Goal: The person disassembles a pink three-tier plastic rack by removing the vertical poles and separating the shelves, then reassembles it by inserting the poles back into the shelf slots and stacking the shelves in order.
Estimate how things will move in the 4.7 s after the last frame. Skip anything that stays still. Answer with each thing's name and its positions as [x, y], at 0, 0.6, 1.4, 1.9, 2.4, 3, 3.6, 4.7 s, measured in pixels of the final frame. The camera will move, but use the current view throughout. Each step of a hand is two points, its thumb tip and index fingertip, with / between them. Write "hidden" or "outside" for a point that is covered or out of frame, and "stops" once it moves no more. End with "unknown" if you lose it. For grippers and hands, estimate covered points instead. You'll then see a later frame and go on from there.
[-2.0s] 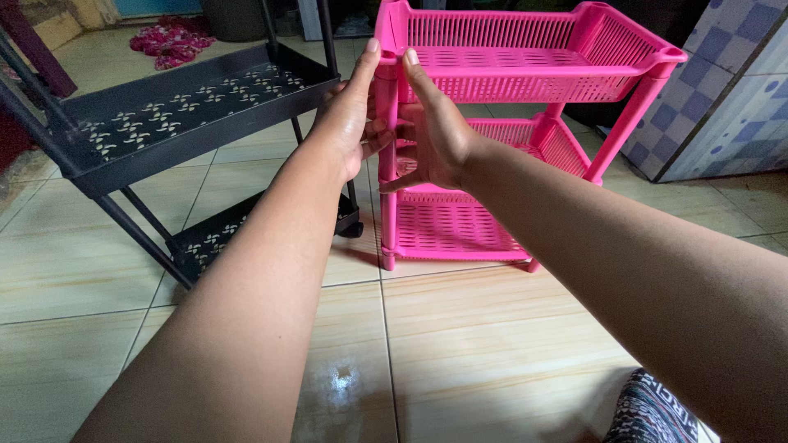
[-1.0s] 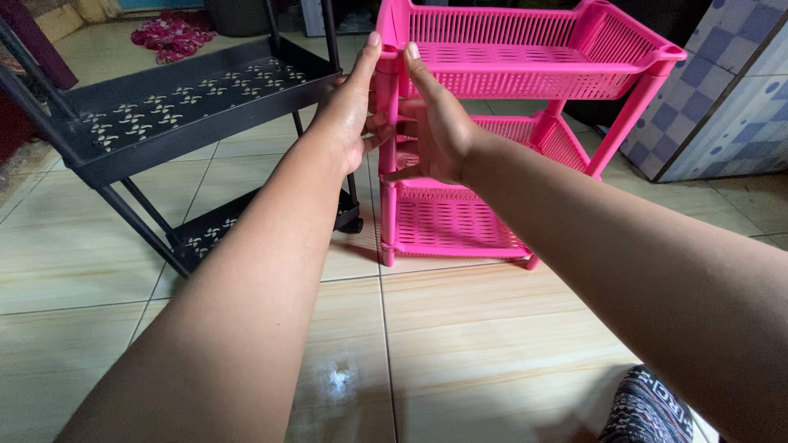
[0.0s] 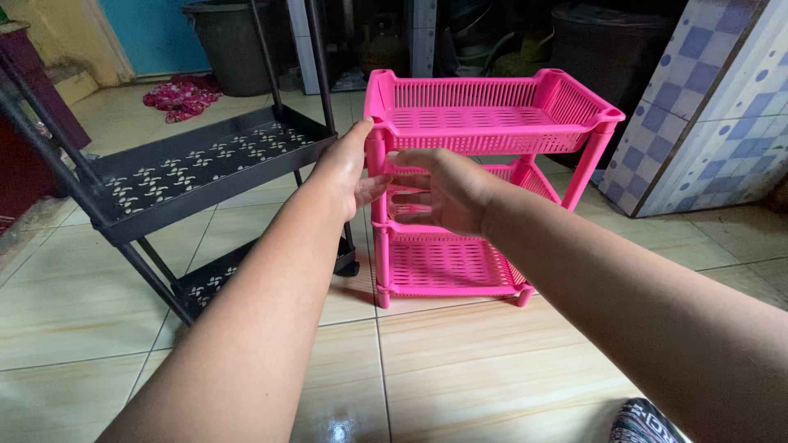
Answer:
pink three-tier plastic rack: [474, 182] [481, 181] [482, 184] [482, 186] [488, 187] [490, 182] [486, 182] [482, 180]
left hand: [367, 119]/[383, 140] [386, 118]/[393, 147] [325, 131]/[371, 135] [386, 116]/[391, 137] [388, 118]/[387, 147] [392, 117]/[386, 144] [389, 117]/[385, 143] [392, 124]/[385, 143]
right hand: [394, 156]/[384, 165] [416, 131]/[414, 158] [453, 135]/[425, 164] [411, 129]/[388, 173] [403, 143]/[380, 169] [412, 136]/[379, 156] [414, 137]/[374, 179] [410, 131]/[366, 174]

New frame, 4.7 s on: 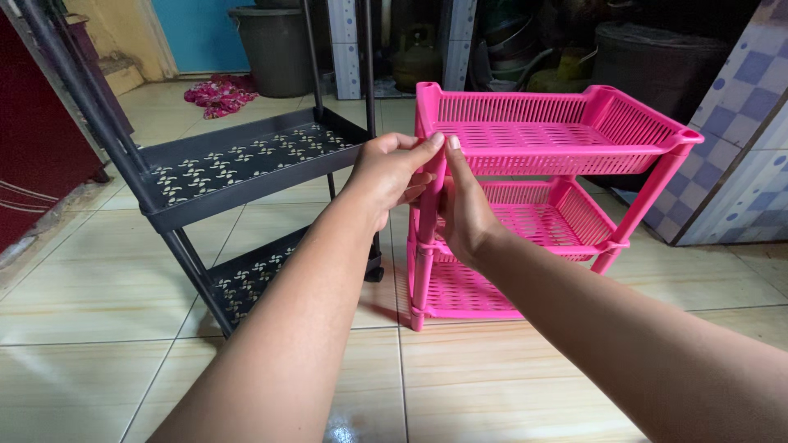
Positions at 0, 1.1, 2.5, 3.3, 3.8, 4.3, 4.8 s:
left hand: [441, 136]/[430, 154] [460, 142]/[443, 165] [464, 153]/[468, 171] [495, 138]/[474, 160] [504, 154]/[497, 186] [481, 172]/[467, 185] [447, 169]/[423, 163]
right hand: [457, 144]/[407, 183] [479, 152]/[438, 192] [488, 151]/[460, 197] [492, 152]/[450, 181] [595, 118]/[540, 160] [573, 126]/[528, 156] [667, 146]/[633, 175]

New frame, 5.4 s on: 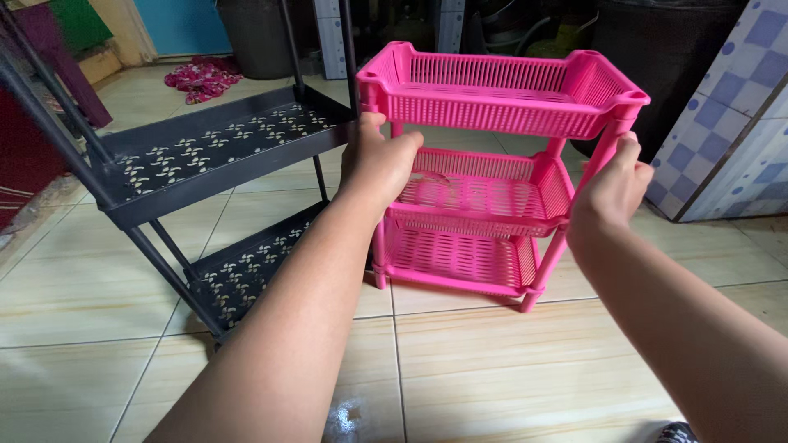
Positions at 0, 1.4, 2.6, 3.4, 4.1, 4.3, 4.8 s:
pink three-tier plastic rack: [480, 177] [462, 178] stops
left hand: [416, 137]/[380, 115] [497, 88]/[424, 46] [492, 131]/[488, 113] [496, 130]/[490, 113] [487, 118]/[493, 117] [486, 116]/[494, 115] [484, 115]/[497, 112]
right hand: [634, 135]/[616, 157] [498, 150]/[459, 170] [489, 138]/[443, 149] [486, 142]/[441, 160] [492, 134]/[448, 159] [498, 130]/[453, 161] [505, 120]/[452, 152]

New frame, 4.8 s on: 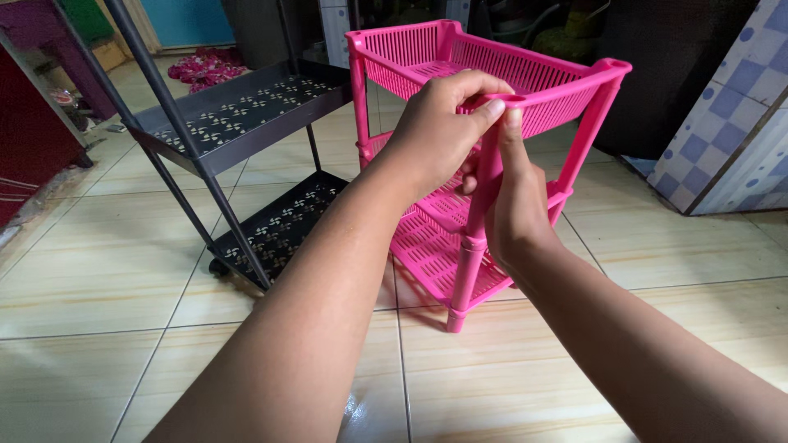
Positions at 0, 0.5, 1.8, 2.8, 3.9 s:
pink three-tier plastic rack: [470, 167] [474, 169] [472, 169] [486, 174] [469, 172]
left hand: [498, 103]/[512, 101] [473, 118]/[508, 99] [511, 136]/[517, 92] [421, 119]/[394, 76] [505, 122]/[506, 106]
right hand: [519, 109]/[463, 143] [511, 119]/[470, 168] [553, 115]/[486, 152] [630, 129]/[575, 158] [529, 125]/[480, 164]

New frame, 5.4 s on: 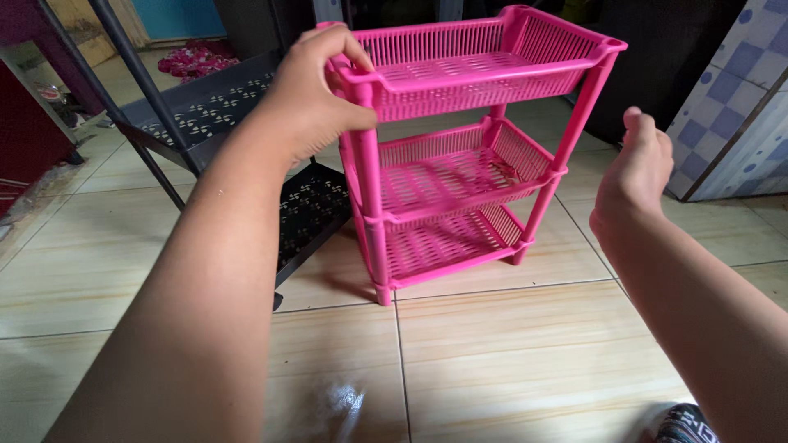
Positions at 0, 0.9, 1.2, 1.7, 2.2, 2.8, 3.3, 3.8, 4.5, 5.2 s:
pink three-tier plastic rack: [453, 155] [446, 152] [430, 154] [426, 153] [428, 160] [442, 162] [445, 156] [456, 157] [475, 161] [469, 145]
left hand: [373, 124]/[364, 75] [355, 103]/[342, 109] [385, 115]/[357, 99] [472, 89]/[472, 75] [496, 94]/[499, 66] [264, 56]/[272, 83] [287, 42]/[306, 64] [305, 37]/[313, 73] [352, 58]/[379, 111] [388, 62]/[416, 96]
right hand: [630, 117]/[629, 125] [623, 55]/[578, 104] [578, 85]/[521, 105] [539, 84]/[497, 121] [569, 88]/[512, 127] [654, 50]/[545, 115] [643, 43]/[565, 106] [669, 31]/[587, 89] [660, 40]/[698, 47] [446, 73]/[443, 128]

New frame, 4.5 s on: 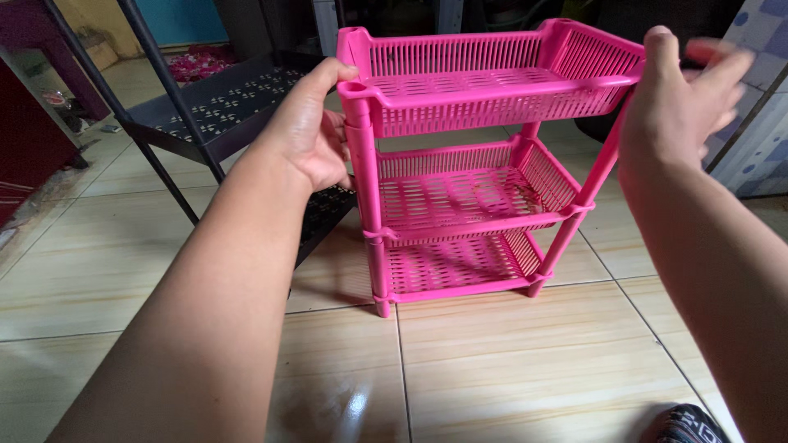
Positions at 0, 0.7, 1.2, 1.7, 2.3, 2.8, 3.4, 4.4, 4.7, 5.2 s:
pink three-tier plastic rack: [474, 165] [467, 149] [474, 156] [475, 164] [465, 160] [441, 160] [429, 157] [435, 163] [412, 165] [445, 172]
left hand: [350, 66]/[379, 117] [386, 68]/[415, 101] [322, 77]/[328, 91] [378, 91]/[389, 115] [382, 90]/[381, 104] [334, 63]/[307, 90] [469, 113]/[445, 100] [434, 95]/[423, 45] [454, 97]/[461, 68] [430, 129]/[428, 89]
right hand: [655, 43]/[694, 49] [444, 79]/[442, 133] [582, 74]/[519, 99] [621, 67]/[579, 112] [616, 71]/[556, 118] [551, 80]/[489, 118] [534, 112]/[515, 138] [600, 80]/[538, 113] [535, 62]/[487, 100] [631, 60]/[599, 81]

